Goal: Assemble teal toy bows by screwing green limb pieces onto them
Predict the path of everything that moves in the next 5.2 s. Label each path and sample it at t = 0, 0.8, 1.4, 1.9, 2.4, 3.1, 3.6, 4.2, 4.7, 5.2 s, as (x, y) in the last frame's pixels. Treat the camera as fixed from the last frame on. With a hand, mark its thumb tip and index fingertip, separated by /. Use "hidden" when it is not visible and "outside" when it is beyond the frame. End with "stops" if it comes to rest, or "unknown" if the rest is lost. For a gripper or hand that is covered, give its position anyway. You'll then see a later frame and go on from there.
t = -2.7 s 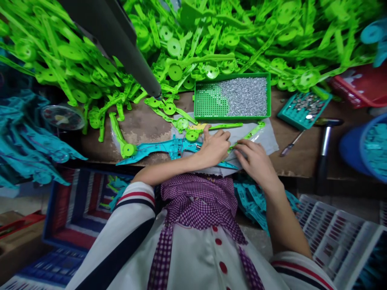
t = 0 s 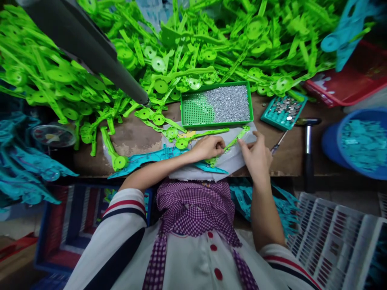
clear plastic strip: (249, 145) (259, 149) (266, 152) (275, 154) stops
left hand: (222, 151)/(224, 149) (223, 155)/(223, 154) (223, 155)/(223, 154) (208, 176)/(209, 175) (226, 153)/(227, 153) (222, 154)/(224, 154) (225, 155)/(223, 155) stops
right hand: (240, 142)/(252, 135) (244, 140)/(249, 136) (253, 144)/(252, 141) (239, 142)/(242, 144) (235, 141)/(243, 143) (238, 142)/(239, 143) (238, 142)/(239, 142) (238, 143)/(239, 142) (240, 146)/(238, 143) (234, 150)/(236, 145)

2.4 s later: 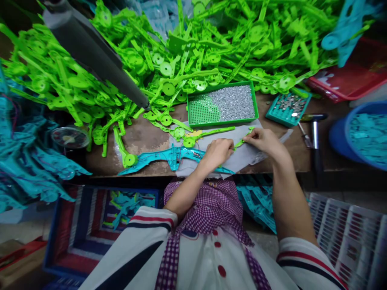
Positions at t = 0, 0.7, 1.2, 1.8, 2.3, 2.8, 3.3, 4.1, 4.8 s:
left hand: (232, 151)/(233, 151) (229, 151)/(231, 152) (232, 153)/(229, 153) (232, 153)/(227, 152) (232, 153)/(229, 153) (231, 153)/(228, 153) (231, 153)/(229, 153) (231, 153)/(229, 153) (220, 160)/(224, 158)
right hand: (241, 139)/(249, 141) (244, 140)/(245, 141) (244, 140)/(245, 140) (244, 140)/(245, 140) (246, 143)/(244, 141) (240, 147)/(242, 143) (242, 137)/(242, 137) (236, 158)/(231, 149) (232, 153)/(231, 150)

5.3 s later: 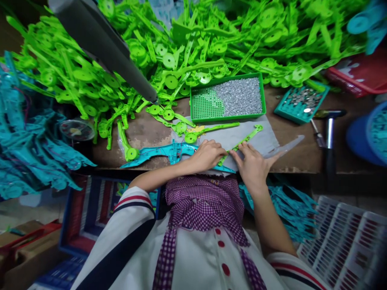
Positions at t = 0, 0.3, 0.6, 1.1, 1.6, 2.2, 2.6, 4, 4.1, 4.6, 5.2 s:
teal bow body: (175, 151) (175, 150) (175, 150) (175, 150) (176, 148) (175, 147) (176, 148) (177, 157) stops
left hand: (222, 155)/(226, 156) (215, 156)/(215, 154) (217, 157)/(214, 157) (217, 155)/(219, 153) (215, 155)/(218, 154) (213, 155)/(218, 153) (213, 154)/(218, 154) (204, 150)/(206, 154) (203, 150)/(206, 153) (199, 149)/(202, 154) (198, 150)/(200, 154)
right hand: (234, 149)/(236, 146) (232, 151)/(235, 146) (233, 151)/(235, 147) (232, 151)/(236, 146) (232, 151)/(236, 146) (231, 151)/(236, 146) (234, 152)/(235, 146) (225, 162)/(215, 153) stops

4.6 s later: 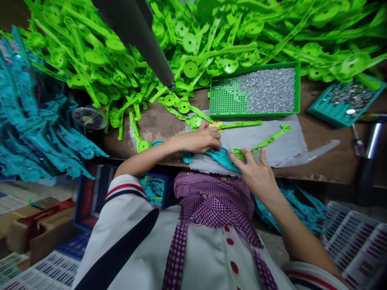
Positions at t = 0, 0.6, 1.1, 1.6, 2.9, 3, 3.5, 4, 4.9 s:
green limb cover piece: (234, 125) (234, 125) (234, 125) (234, 125) (234, 125) (234, 125) (234, 125) (232, 125) (252, 109)
left hand: (216, 147)/(218, 152) (214, 148)/(215, 152) (213, 146)/(217, 154) (215, 147)/(218, 155) (215, 149)/(216, 154) (212, 146)/(219, 152) (182, 134)/(186, 127) (222, 130)/(222, 127) (222, 121)/(227, 118)
right hand: (242, 164)/(230, 153) (241, 163)/(231, 154) (240, 163)/(224, 149) (239, 164)/(225, 149) (242, 165)/(226, 150) (245, 166)/(231, 149) (244, 160)/(236, 151) (245, 167)/(238, 157) (372, 131)/(371, 108)

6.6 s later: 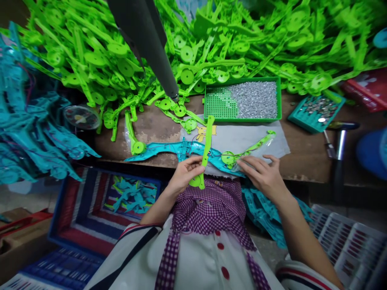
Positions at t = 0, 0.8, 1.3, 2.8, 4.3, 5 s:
green limb cover piece: (206, 153) (201, 170) (215, 111) (252, 142) (255, 149) (249, 145)
clear plastic strip: (257, 151) (253, 153) (253, 155) (260, 148) (268, 148) (259, 149)
left hand: (206, 168)/(204, 158) (200, 182)/(199, 174) (212, 145)/(210, 131) (243, 159)/(245, 151) (247, 159)/(252, 154) (247, 157)/(245, 150)
right hand: (244, 169)/(236, 162) (245, 166)/(236, 159) (258, 162)/(258, 152) (274, 137)/(276, 136) (277, 138)/(278, 128) (269, 143)/(267, 136)

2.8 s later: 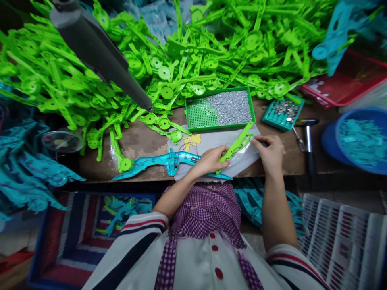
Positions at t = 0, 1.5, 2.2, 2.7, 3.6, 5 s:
clear plastic strip: (242, 151) (248, 151) (241, 152) (242, 151) (241, 154) (237, 158)
left hand: (229, 163)/(230, 155) (232, 162)/(236, 157) (232, 160)/(230, 154) (231, 160)/(230, 155) (236, 163)/(243, 151) (219, 165)/(224, 159)
right hand: (253, 139)/(255, 138) (255, 140)/(255, 131) (249, 145)/(247, 138) (251, 146)/(252, 136) (249, 142)/(250, 138) (244, 141)/(250, 132)

